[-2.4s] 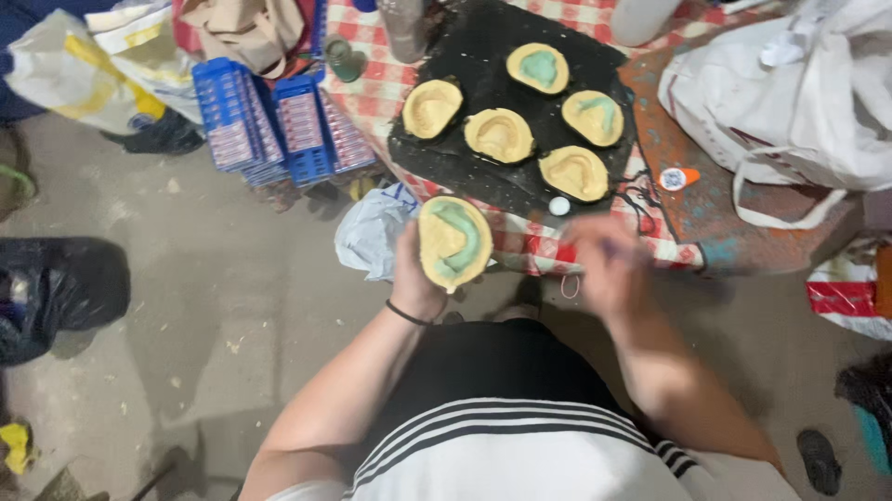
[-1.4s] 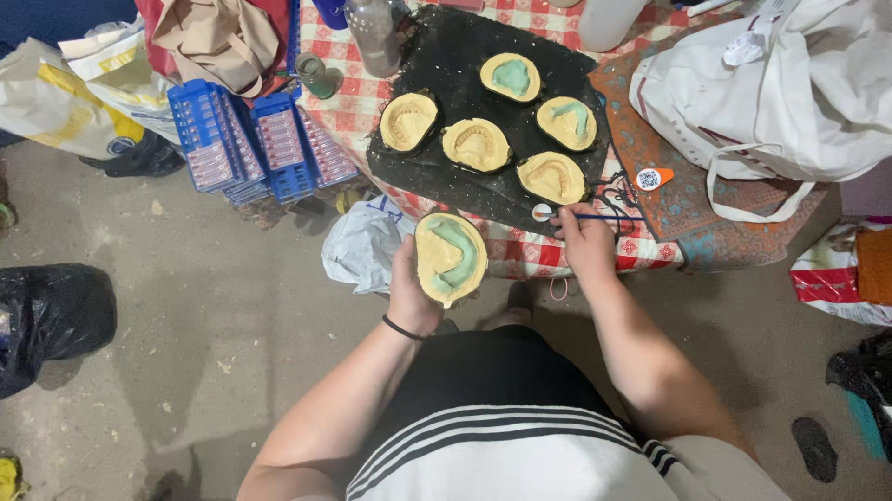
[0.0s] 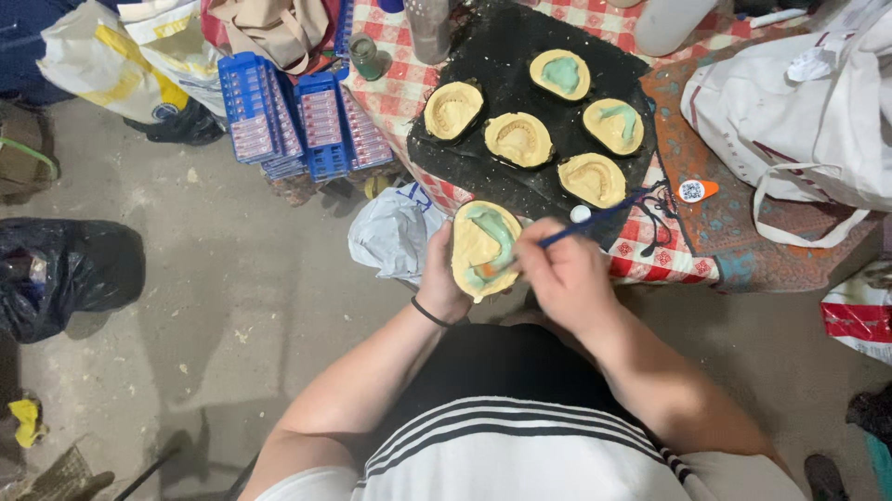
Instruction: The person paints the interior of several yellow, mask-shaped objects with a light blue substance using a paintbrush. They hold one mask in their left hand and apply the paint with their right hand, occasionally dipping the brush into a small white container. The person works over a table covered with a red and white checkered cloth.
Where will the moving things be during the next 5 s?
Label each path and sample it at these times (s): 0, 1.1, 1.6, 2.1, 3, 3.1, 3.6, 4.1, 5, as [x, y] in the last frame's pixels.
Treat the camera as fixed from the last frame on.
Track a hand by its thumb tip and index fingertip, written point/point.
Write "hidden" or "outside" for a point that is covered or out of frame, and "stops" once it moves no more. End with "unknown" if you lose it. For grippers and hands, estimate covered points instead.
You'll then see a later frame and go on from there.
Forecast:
yellow dental mold with light blue-green ridge: [486, 249] [480, 242] [477, 239] [468, 237] [474, 250] [480, 253] [494, 257] stops
blue-handled paintbrush: [571, 230] [549, 302] [604, 256] [598, 311] [632, 224] [628, 227] [627, 226] [658, 219] [546, 257]
left hand: [450, 218]/[494, 211] [439, 215]/[476, 207] [442, 218]/[487, 212] [429, 217]/[470, 208] [436, 226]/[471, 217] [445, 232]/[481, 225] [458, 234]/[494, 227] [459, 234]/[493, 226] [473, 224]/[500, 224]
right hand: [520, 243]/[516, 252] [509, 291]/[491, 292] [553, 260]/[539, 271] [555, 295]/[542, 285] [611, 219]/[606, 216] [605, 221]/[602, 217] [603, 220]/[597, 221] [628, 208]/[621, 210] [503, 274]/[495, 281]

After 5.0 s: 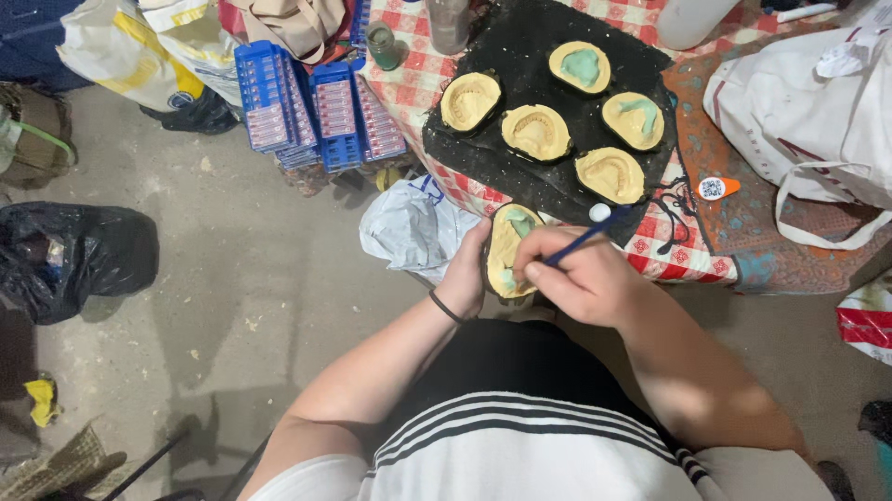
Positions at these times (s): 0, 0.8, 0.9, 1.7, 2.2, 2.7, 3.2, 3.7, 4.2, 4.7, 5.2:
yellow dental mold with light blue-green ridge: [513, 250] [512, 248] [510, 245] [507, 244] [506, 247] [502, 246] [493, 242] [507, 251] [509, 252] [519, 262] [518, 271]
blue-handled paintbrush: [569, 248] [571, 189] [589, 195] [590, 243] [608, 233] [625, 253] [690, 224] [646, 229] [676, 216] [583, 239] [571, 240]
left hand: [491, 215]/[517, 216] [487, 205]/[515, 213] [490, 205]/[520, 213] [476, 214]/[511, 207] [470, 213]/[510, 205] [461, 216]/[498, 205] [458, 218]/[498, 207] [472, 226]/[505, 220] [472, 224]/[505, 219] [487, 228]/[521, 228] [492, 230]/[530, 241]
right hand: [525, 264]/[515, 271] [530, 201]/[526, 214] [531, 218]/[525, 236] [533, 229]/[536, 243] [575, 221]/[569, 230] [586, 233]/[570, 231] [657, 200]/[640, 199] [625, 214]/[616, 214] [660, 205]/[637, 206] [551, 233]/[541, 242] [528, 252]/[530, 264]

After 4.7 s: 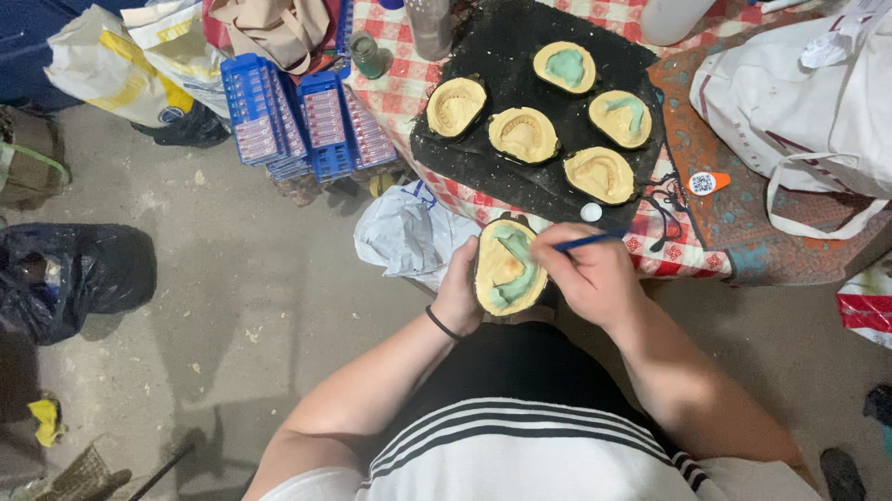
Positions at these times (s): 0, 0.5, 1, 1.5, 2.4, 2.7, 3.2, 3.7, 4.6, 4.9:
yellow dental mold with light blue-green ridge: [510, 267] [509, 277] [510, 275] [509, 271] [505, 275] [492, 263] [489, 254] [496, 244] [500, 226] [501, 226]
blue-handled paintbrush: [569, 245] [556, 246] [603, 233] [557, 265] [628, 203] [630, 243] [634, 224] [637, 215] [597, 228] [593, 232]
left hand: [476, 235]/[510, 232] [481, 237]/[520, 246] [480, 237]/[517, 241] [478, 236]/[510, 239] [477, 237]/[516, 237] [456, 238]/[490, 229] [450, 230]/[482, 223] [454, 222]/[487, 211] [457, 196]/[496, 185] [466, 194]/[503, 187]
right hand: [536, 240]/[528, 249] [514, 261]/[517, 273] [536, 240]/[536, 244] [513, 253]/[513, 258] [568, 207]/[560, 215] [574, 246]/[569, 256] [609, 218]/[604, 214] [611, 211]/[605, 214] [537, 219]/[536, 230] [531, 218]/[534, 230]

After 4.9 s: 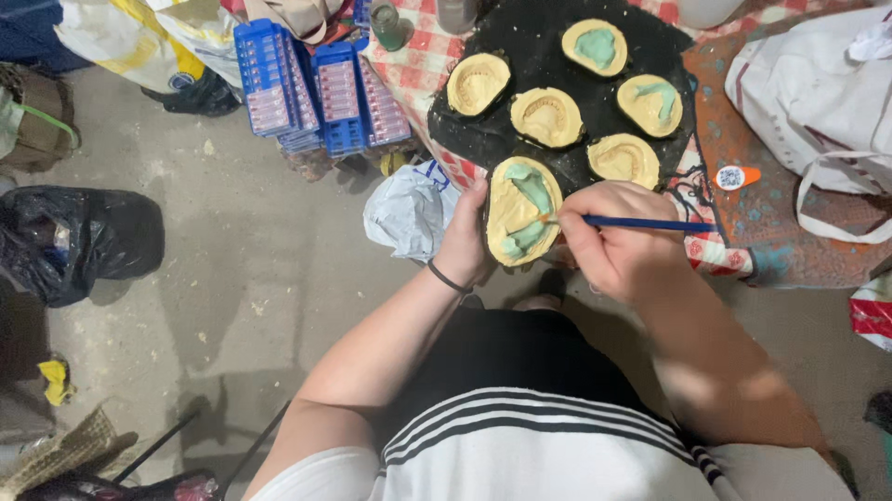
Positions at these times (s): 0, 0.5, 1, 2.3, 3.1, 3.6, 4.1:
yellow dental mold with light blue-green ridge: [523, 212] [520, 209] [500, 216] [492, 209] [500, 210] [495, 203] [485, 204]
blue-handled paintbrush: [627, 223] [671, 233] [641, 302] [702, 216] [634, 194] [613, 260] [678, 206]
left hand: [488, 176]/[526, 170] [482, 172]/[521, 171] [441, 185]/[489, 172] [435, 184]/[484, 162] [447, 181]/[500, 166] [443, 175]/[488, 159] [428, 176]/[474, 163]
right hand: [561, 204]/[563, 218] [591, 202]/[582, 213] [562, 267]/[557, 255] [646, 200]/[630, 198] [566, 207]/[544, 221] [528, 248]/[516, 250] [597, 191]/[585, 204]

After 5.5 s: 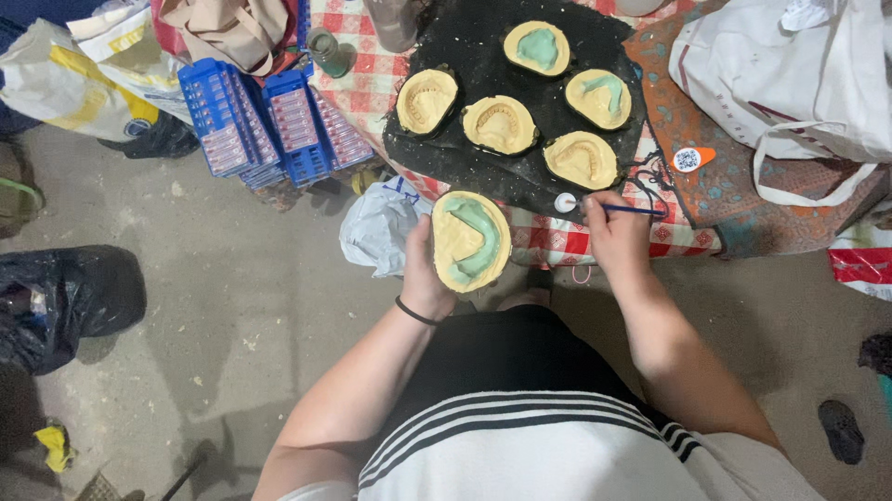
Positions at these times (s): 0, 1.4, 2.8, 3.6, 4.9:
yellow dental mold with light blue-green ridge: [470, 241] [480, 263] [491, 274] [478, 257] [463, 243]
blue-handled paintbrush: [616, 209] [614, 278] [583, 148] [568, 288] [573, 286]
left hand: [426, 217]/[464, 201] [444, 231]/[485, 220] [464, 244]/[504, 239] [440, 228]/[478, 219] [422, 217]/[460, 205]
right hand: [590, 200]/[582, 202] [548, 270]/[550, 274] [533, 170]/[525, 186] [504, 275]/[497, 274] [506, 280]/[509, 284]

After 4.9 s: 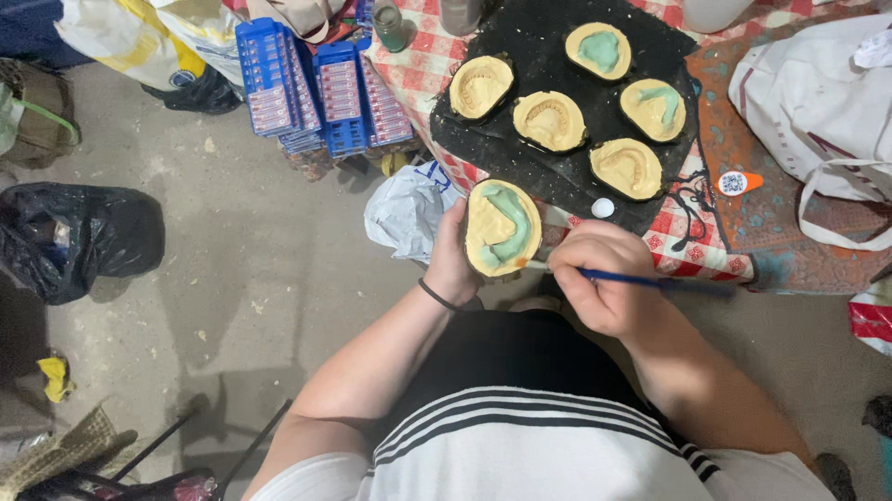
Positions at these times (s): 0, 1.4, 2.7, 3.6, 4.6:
yellow dental mold with light blue-green ridge: [502, 228] [504, 238] [479, 244] [501, 248] [551, 218]
blue-handled paintbrush: [620, 278] [622, 217] [563, 238] [667, 268] [583, 268]
left hand: [467, 196]/[504, 191] [468, 215]/[508, 202] [440, 219]/[478, 210] [468, 218]/[500, 214] [516, 229]/[534, 186]
right hand: [553, 263]/[553, 269] [567, 227]/[561, 238] [553, 231]/[548, 216] [646, 241]/[633, 226] [525, 282]/[586, 211]

